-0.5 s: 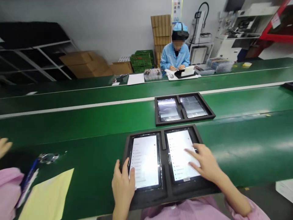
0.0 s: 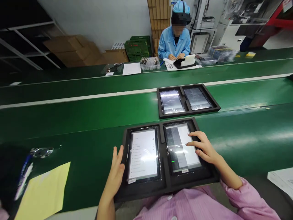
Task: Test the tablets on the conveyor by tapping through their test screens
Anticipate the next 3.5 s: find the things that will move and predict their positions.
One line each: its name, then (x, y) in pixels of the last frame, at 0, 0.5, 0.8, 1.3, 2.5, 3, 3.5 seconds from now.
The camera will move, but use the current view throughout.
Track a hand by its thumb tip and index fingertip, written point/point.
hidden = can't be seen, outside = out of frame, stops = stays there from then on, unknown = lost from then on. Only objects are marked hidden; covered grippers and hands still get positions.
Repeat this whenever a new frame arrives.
left hand: (123, 161)/(123, 147) (129, 156)/(111, 146) (127, 156)/(116, 145) (132, 161)/(132, 148) (161, 138)/(156, 135) (158, 137)/(155, 135) (153, 134)/(151, 133)
right hand: (196, 149)/(185, 144) (184, 153)/(177, 153) (193, 147)/(184, 145) (190, 146)/(183, 143) unknown

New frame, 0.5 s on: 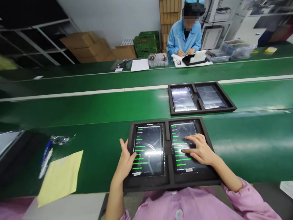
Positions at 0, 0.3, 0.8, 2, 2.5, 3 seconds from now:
left hand: (135, 150)/(119, 139) (133, 150)/(123, 139) (137, 155)/(138, 143) (166, 136)/(161, 132) (164, 134)/(160, 132) (158, 131)/(156, 130)
right hand: (189, 152)/(182, 151) (198, 147)/(189, 145) (195, 146)/(189, 143) unknown

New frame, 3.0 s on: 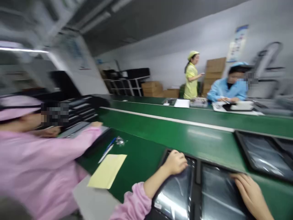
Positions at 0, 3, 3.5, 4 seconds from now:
left hand: (195, 173)/(192, 170) (179, 152)/(179, 154) (175, 157)/(174, 155) (172, 156)/(174, 154)

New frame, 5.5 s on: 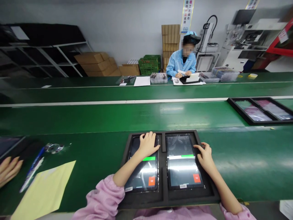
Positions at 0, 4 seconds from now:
left hand: (157, 143)/(156, 137) (130, 156)/(128, 146)

